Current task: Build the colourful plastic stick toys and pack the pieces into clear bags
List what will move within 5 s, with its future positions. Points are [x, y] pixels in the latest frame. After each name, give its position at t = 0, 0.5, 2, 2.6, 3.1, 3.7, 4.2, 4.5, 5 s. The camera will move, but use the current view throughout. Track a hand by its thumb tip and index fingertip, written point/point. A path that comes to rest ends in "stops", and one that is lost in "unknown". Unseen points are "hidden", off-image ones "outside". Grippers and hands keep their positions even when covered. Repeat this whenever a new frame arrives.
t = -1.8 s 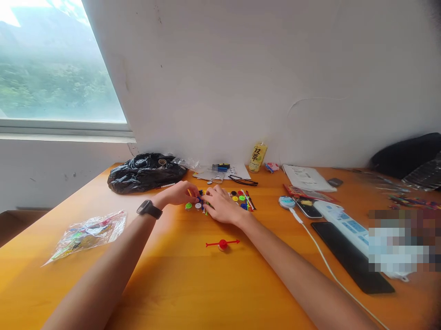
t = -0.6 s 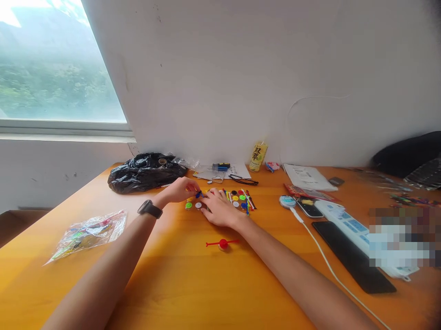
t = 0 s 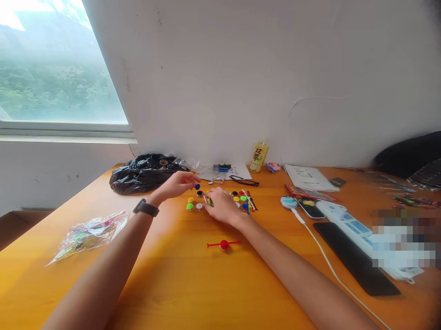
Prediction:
blue plastic disc: [197, 186] [211, 181] [229, 200] [229, 209] [230, 216] [230, 216] [229, 218] [230, 217] [236, 219]
blue plastic stick: [205, 196] [220, 177] [234, 199] [234, 208] [234, 215] [233, 215] [233, 219] [235, 217] [236, 221]
left hand: [198, 185]/[201, 184] [214, 185]/[214, 183] [233, 204]/[234, 205] [231, 215]/[233, 217] [232, 221]/[236, 216] [231, 220]/[235, 217] [231, 221]/[233, 220] [236, 220]/[236, 217] [236, 218]/[235, 212]
right hand: [204, 203]/[207, 203] [227, 174]/[223, 174] [236, 201]/[233, 203] [236, 214]/[238, 213] [236, 216]/[236, 214] [239, 217]/[235, 217] [240, 218]/[233, 221] [241, 217]/[235, 219] [246, 210]/[238, 207]

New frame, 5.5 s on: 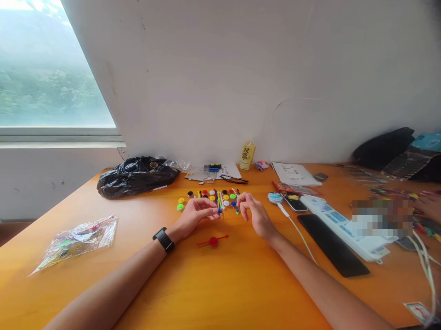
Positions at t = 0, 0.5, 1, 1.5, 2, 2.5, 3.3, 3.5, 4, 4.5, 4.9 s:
red disc-and-stick toy: [214, 241] [214, 241] [214, 257] [223, 240] [225, 239] [235, 231] [258, 209] hidden hidden hidden hidden
blue plastic disc: [220, 211] [221, 218] [212, 205] [222, 219] [222, 228] [232, 226] [259, 207] [259, 208] [262, 210] [265, 213] [265, 213]
blue plastic stick: [220, 210] [221, 222] [211, 207] [223, 218] [219, 230] [230, 227] [259, 207] [260, 208] [264, 210] [267, 213] [267, 213]
left hand: [220, 210]/[218, 210] [222, 216]/[215, 216] [212, 203]/[214, 198] [227, 220]/[226, 221] [223, 210]/[219, 224] [208, 198]/[209, 199] [187, 186]/[193, 193] [186, 185]/[192, 193] [193, 197]/[195, 195] [195, 191]/[192, 200] [197, 200]/[196, 200]
right hand: [248, 195]/[246, 221] [244, 197]/[239, 218] [215, 258]/[214, 248] [226, 253]/[227, 245] [221, 245]/[221, 230] [230, 229]/[231, 230] [255, 208]/[261, 211] [248, 204]/[257, 204] [235, 210]/[238, 212] [231, 216]/[235, 217] [230, 217]/[233, 218]

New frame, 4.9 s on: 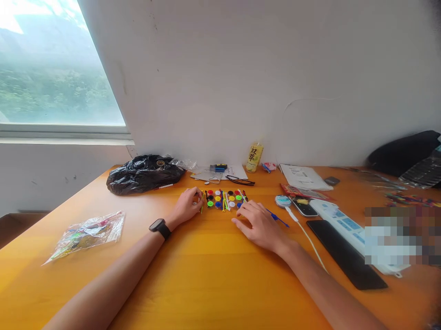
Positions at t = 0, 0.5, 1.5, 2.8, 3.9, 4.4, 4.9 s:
black plastic disc: hidden hidden hidden [226, 211] [227, 215] [232, 219] [247, 231]
black plastic stick: [205, 197] [204, 197] [229, 220] [232, 212] [232, 215] [233, 219] [242, 229]
left hand: [202, 200]/[202, 200] [201, 202]/[203, 204] [229, 219]/[226, 224] [234, 216]/[234, 210] [233, 218]/[234, 215] [234, 215]/[231, 216] [225, 209]/[221, 215]
right hand: [236, 219]/[239, 220] [235, 220]/[239, 221] [230, 220]/[224, 215] [234, 213]/[233, 215] [237, 215]/[234, 217] [234, 222]/[229, 217] [244, 230]/[246, 232]

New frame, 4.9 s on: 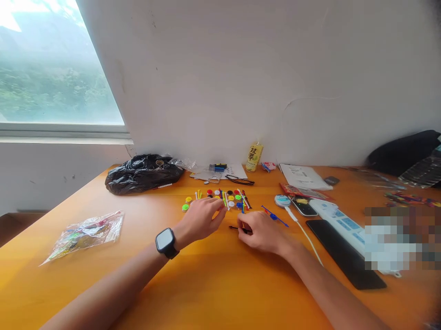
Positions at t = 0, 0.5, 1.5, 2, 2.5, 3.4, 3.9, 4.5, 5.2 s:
black plastic disc: [246, 231] [259, 222] [265, 222] stops
black plastic stick: [241, 229] [257, 221] [265, 223] [269, 223] stops
green plastic disc: [185, 208] [185, 208] [185, 208] [211, 227] [219, 228] [220, 230] [220, 229] [220, 230] [233, 232]
green plastic stick: [198, 202] [198, 202] [198, 206] [197, 205] [220, 212] [223, 226] [222, 226] [222, 228] [228, 233]
left hand: [223, 209]/[220, 214] [186, 203]/[186, 202] [202, 202]/[201, 203] [195, 202]/[195, 205] [212, 213]/[210, 217] [218, 227]/[218, 229] [221, 229]/[219, 230] [223, 230]/[219, 228] [194, 201]/[192, 199]
right hand: [243, 230]/[245, 232] [261, 225]/[265, 225] [248, 214]/[250, 220] [224, 245]/[213, 225] [226, 224]/[223, 214] [223, 228]/[226, 228] [223, 226]/[225, 228] [223, 227]/[224, 229] [235, 233]/[233, 235]

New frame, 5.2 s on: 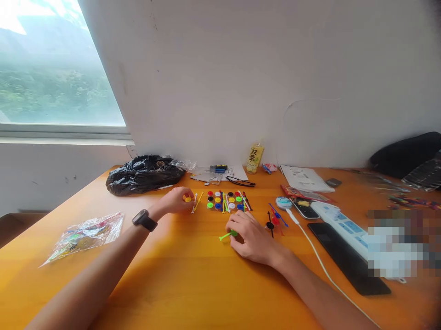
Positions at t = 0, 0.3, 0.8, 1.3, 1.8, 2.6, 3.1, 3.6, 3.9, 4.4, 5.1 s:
green plastic disc: [234, 234] [250, 231] [254, 227] [258, 223] hidden hidden hidden hidden hidden hidden hidden
green plastic stick: [229, 236] [248, 232] [252, 226] [256, 221] hidden hidden hidden hidden hidden hidden hidden
left hand: [195, 202]/[192, 200] [192, 205]/[193, 203] [185, 208]/[191, 203] [189, 206]/[193, 204] [194, 199]/[197, 197] [201, 196]/[196, 196] [203, 200]/[203, 202] [200, 195]/[203, 197] [200, 195]/[203, 196] [202, 196]/[206, 199] [202, 200]/[205, 206]
right hand: [235, 235]/[233, 237] [258, 230]/[248, 232] [261, 221]/[255, 221] [248, 216]/[257, 225] [244, 214]/[251, 220] [241, 216]/[251, 224] [241, 217]/[250, 225] [240, 218]/[248, 225] stops

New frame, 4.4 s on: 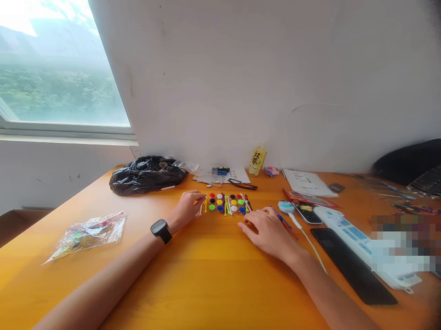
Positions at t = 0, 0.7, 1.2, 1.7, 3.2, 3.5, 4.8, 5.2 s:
left hand: [205, 198]/[209, 201] [205, 202]/[208, 208] [204, 203]/[207, 210] [205, 202]/[208, 209] [204, 196]/[209, 198] stops

